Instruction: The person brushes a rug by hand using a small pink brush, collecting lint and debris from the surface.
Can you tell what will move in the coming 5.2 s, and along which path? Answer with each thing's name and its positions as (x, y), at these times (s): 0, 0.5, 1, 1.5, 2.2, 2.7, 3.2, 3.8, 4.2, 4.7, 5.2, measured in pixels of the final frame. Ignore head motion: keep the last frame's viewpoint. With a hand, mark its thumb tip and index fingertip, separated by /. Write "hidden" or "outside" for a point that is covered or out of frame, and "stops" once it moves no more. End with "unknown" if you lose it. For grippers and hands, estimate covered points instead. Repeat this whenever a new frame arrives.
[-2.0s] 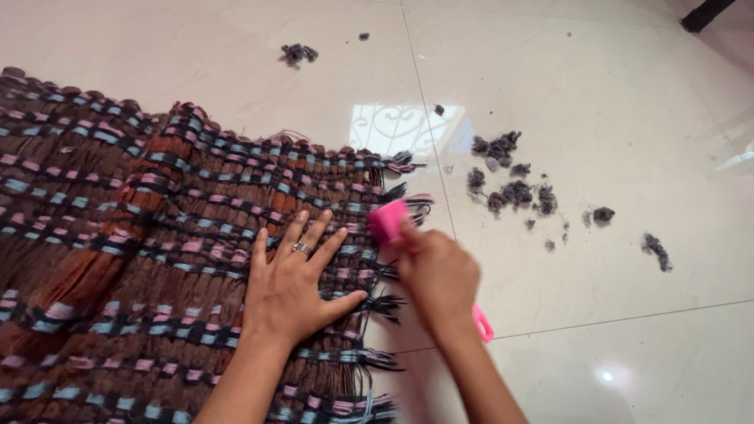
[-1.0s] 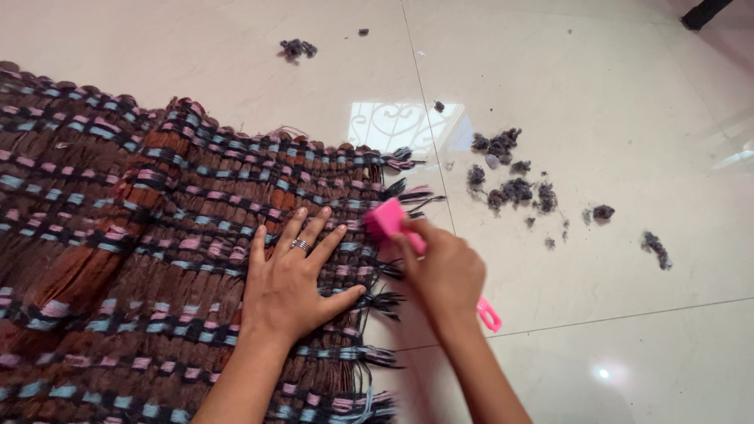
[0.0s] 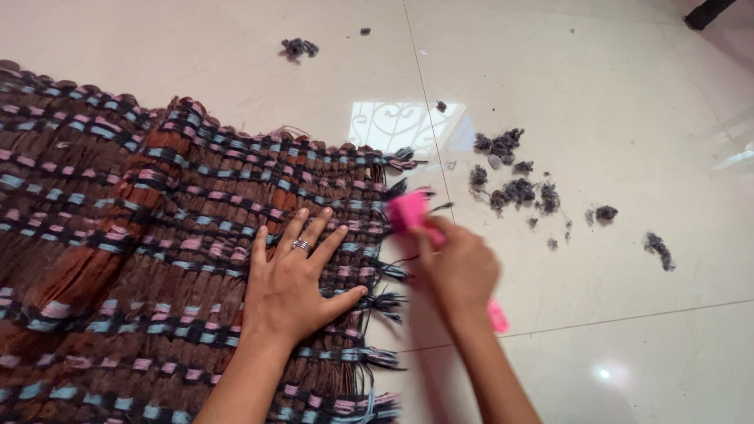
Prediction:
brown woven rug with tassels: (179, 261) (174, 265) (178, 267) (186, 265) (200, 267) (204, 264) (193, 262) stops
small pink brush: (429, 233) (426, 230) (416, 233) (421, 234) (484, 214) (486, 206) (467, 206) (401, 220) (407, 223) (414, 234) (501, 231)
left hand: (361, 291)/(343, 223) (362, 293)/(325, 206) (371, 278)/(331, 256) (381, 264)/(339, 223) (378, 264)/(354, 198) (377, 255)/(347, 236) (378, 284)/(348, 265) (378, 286)/(350, 265) (379, 284)/(350, 265) stops
right hand: (415, 226)/(424, 218) (411, 221)/(421, 213) (403, 228)/(412, 218) (408, 230)/(417, 220) (483, 208)/(478, 205) (487, 210)/(481, 204) (465, 208)/(456, 194) (408, 231)/(392, 219) (427, 229)/(412, 217) (414, 243)/(400, 227) (499, 233)/(487, 226)

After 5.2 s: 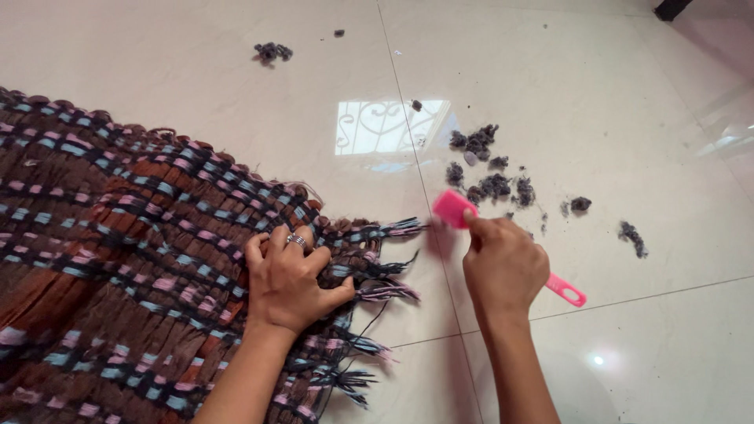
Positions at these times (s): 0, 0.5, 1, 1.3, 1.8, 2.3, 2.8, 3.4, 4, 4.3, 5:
brown woven rug with tassels: (159, 278) (161, 278) (159, 279) (164, 278) (167, 277) (166, 277) (166, 274) (165, 271) (207, 247) (229, 243) (229, 243)
small pink brush: (477, 228) (433, 237) (431, 234) (429, 232) (405, 237) (411, 235) (420, 233) (454, 219) (457, 219) (478, 215) (483, 210)
small tuft of grey lint: hidden hidden hidden hidden hidden hidden hidden (442, 187) (445, 195) (465, 192) (469, 185)
left hand: (351, 283)/(323, 265) (350, 279)/(322, 261) (351, 275)/(323, 257) (352, 275)/(326, 257) (349, 272)/(322, 256) (348, 270)/(321, 254) (347, 269)/(321, 254) (342, 255)/(316, 240) (353, 191)/(342, 168) (447, 174)/(449, 175) (449, 179)/(442, 168)
right hand: (474, 231)/(463, 224) (437, 241)/(430, 234) (433, 252)/(416, 236) (446, 233)/(429, 225) (422, 241)/(408, 230) (418, 241)/(407, 230) (421, 235)/(410, 230) (461, 224)/(453, 213) (470, 220)/(453, 213) (493, 222)/(475, 210) (500, 218)/(485, 205)

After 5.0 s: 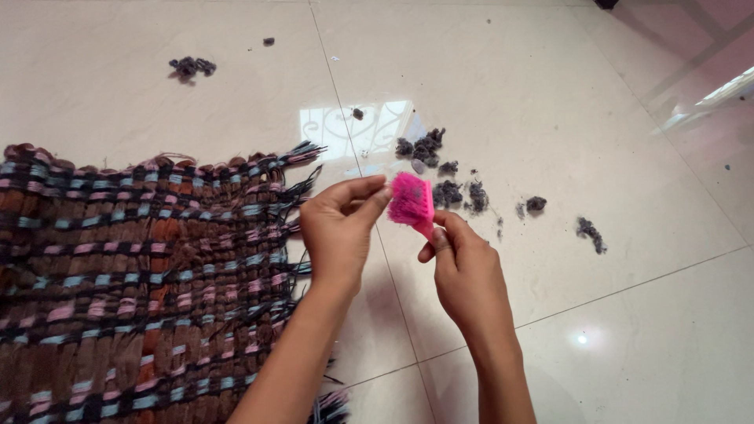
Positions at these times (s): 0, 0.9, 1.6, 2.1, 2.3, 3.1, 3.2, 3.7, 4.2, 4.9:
brown woven rug with tassels: (139, 289) (139, 289) (139, 289) (139, 289) (139, 289) (139, 289) (139, 289) (139, 289) (139, 289) (136, 254)
small pink brush: (424, 224) (441, 225) (445, 226) (503, 223) (495, 223) (455, 220) (455, 222) (465, 215) (219, 279) (272, 213)
small tuft of grey lint: (408, 198) (392, 215) (412, 214) (425, 213) hidden hidden hidden hidden hidden hidden
left hand: (385, 193)/(379, 181) (391, 212)/(386, 203) (415, 211)/(411, 205) (422, 216)/(419, 209) (425, 194)/(419, 158) (442, 190)/(438, 173) (434, 205)/(433, 187) (374, 203)/(369, 214) (172, 248)/(175, 233) outside
right hand: (441, 231)/(427, 217) (438, 235)/(435, 223) (453, 235)/(450, 221) (514, 239)/(516, 227) (504, 235)/(506, 223) (461, 235)/(461, 219) (464, 234)/(469, 215) (473, 231)/(489, 215) (185, 354)/(248, 270) (249, 268)/(289, 211)

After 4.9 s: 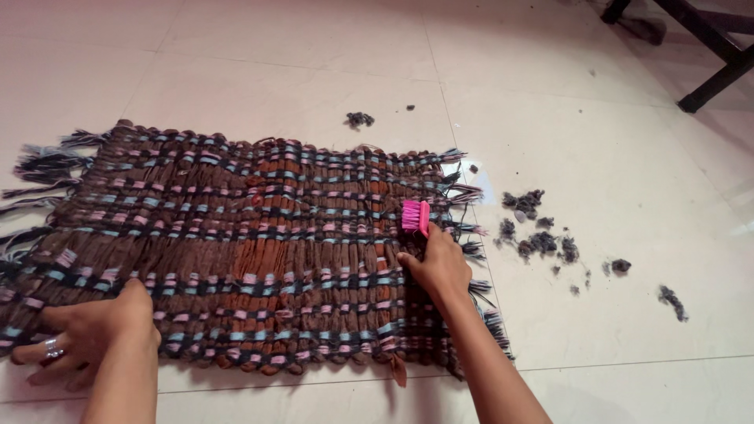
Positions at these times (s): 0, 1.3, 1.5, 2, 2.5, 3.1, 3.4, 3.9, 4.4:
brown woven rug with tassels: (253, 253) (284, 251) (284, 246) (270, 250) (262, 256) (250, 266) (248, 261) (255, 254) (238, 248)
small pink brush: (419, 224) (401, 257) (411, 252) (381, 286) (426, 233) (395, 258) (445, 259) (515, 262) (483, 288)
left hand: (136, 284)/(45, 313) (261, 262)/(252, 249) (350, 277)/(274, 245) (314, 277)/(302, 221) (358, 266)/(330, 229) (353, 229)/(330, 221) (352, 277)/(341, 229) (449, 312)/(410, 242) (417, 307)/(393, 232)
right hand: (398, 259)/(428, 225) (405, 277)/(406, 273) (409, 264)/(419, 242) (392, 307)/(394, 307) (412, 241)/(412, 227) (404, 270)/(398, 265) (424, 260)/(426, 271) (506, 257)/(523, 255) (475, 279)/(492, 265)

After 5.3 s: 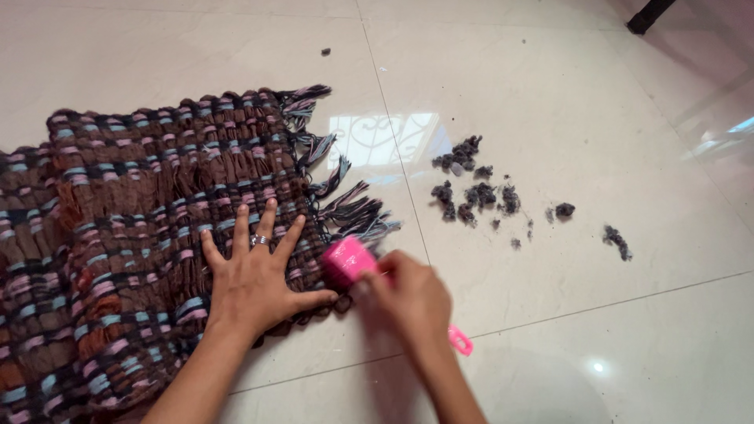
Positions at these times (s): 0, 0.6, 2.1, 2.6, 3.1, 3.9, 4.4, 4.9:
brown woven rug with tassels: (159, 241) (154, 239) (154, 248) (151, 250) (146, 252) (152, 264) (160, 268) (165, 263)
small pink brush: (371, 277) (365, 261) (357, 275) (356, 267) (329, 253) (426, 222) (428, 226) (420, 219)
left hand: (336, 300)/(302, 213) (327, 309)/(299, 224) (326, 314)/(304, 234) (327, 314)/(305, 235) (323, 317)/(303, 239) (314, 314)/(293, 262) (331, 289)/(295, 248) (321, 278)/(295, 255)
right hand: (356, 276)/(376, 275) (366, 256)/(371, 249) (360, 275)/(361, 269) (362, 262)/(364, 258) (335, 261)/(339, 257) (426, 230)/(427, 223) (422, 231)/(423, 224) (419, 225)/(423, 218)

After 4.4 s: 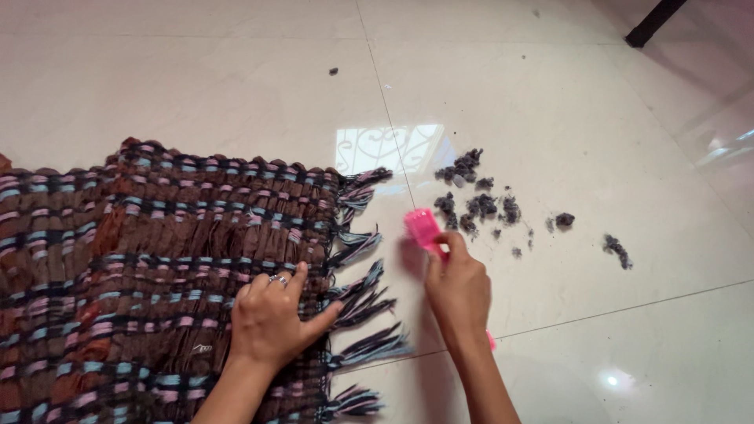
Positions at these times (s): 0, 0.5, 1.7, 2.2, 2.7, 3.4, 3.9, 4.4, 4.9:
brown woven rug with tassels: (167, 289) (172, 282) (194, 280) (185, 281) (187, 280) (191, 276) (195, 263) (205, 245) (226, 241)
small pink brush: (435, 245) (427, 238) (441, 238) (430, 231) (430, 224) (401, 234) (458, 225) (433, 240) (491, 243)
left hand: (337, 309)/(300, 266) (327, 297)/(300, 273) (342, 275)/(348, 233) (334, 291)/(341, 243) (347, 304)/(344, 253) (339, 289)/(336, 243) (329, 256)/(323, 215) (315, 191)/(296, 159) (448, 205)/(447, 197)
right hand: (429, 251)/(429, 243) (425, 244)/(429, 237) (442, 247)/(445, 236) (429, 237)/(431, 227) (432, 233)/(435, 223) (403, 242)/(402, 225) (459, 241)/(463, 226) (436, 256)/(438, 239) (491, 259)/(498, 247)

